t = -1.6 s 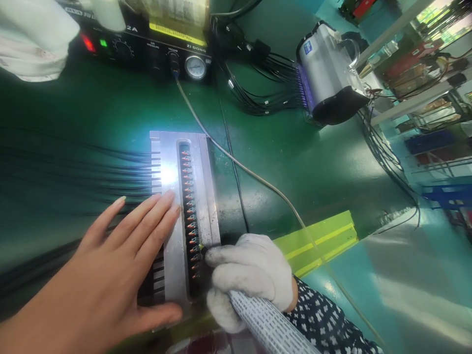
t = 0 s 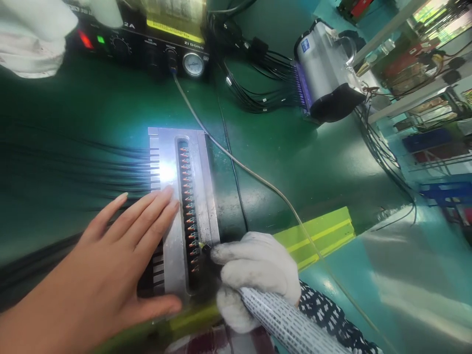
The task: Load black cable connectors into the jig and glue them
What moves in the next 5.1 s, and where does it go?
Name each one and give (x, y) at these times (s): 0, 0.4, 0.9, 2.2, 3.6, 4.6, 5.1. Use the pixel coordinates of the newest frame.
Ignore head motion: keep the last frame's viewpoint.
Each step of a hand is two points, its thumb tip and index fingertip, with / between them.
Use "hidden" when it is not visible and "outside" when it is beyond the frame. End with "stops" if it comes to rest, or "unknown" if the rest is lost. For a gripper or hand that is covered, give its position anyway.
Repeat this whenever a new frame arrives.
glue dispenser syringe wrapped in printed paper: (274, 314) (266, 316) (265, 320) (263, 319) (267, 337) (256, 349) (261, 342)
left hand: (185, 307)/(179, 205) (184, 303)/(178, 207) (184, 304)/(180, 206) (184, 304)/(180, 205) (178, 273)/(180, 212) (187, 304)/(183, 205) (186, 304)/(182, 205)
right hand: (213, 295)/(208, 280) (205, 294)/(205, 282) (204, 296)/(206, 285) (210, 282)/(214, 287) (214, 294)/(213, 296) (192, 333)/(200, 312) (200, 318)/(207, 303)

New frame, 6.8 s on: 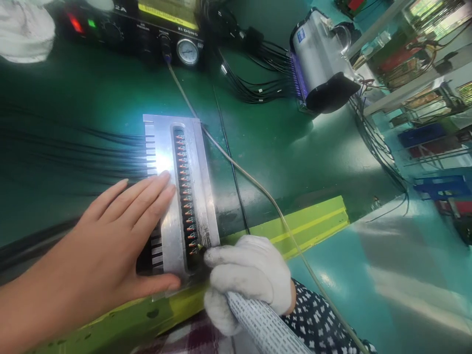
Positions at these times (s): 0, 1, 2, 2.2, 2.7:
glue dispenser syringe wrapped in printed paper: (259, 319) (263, 325) (265, 319) (262, 326) (269, 334)
right hand: (200, 293)/(211, 282) (204, 299)/(211, 291) (198, 301)/(200, 280) (197, 310)/(202, 288) (212, 310)/(208, 297)

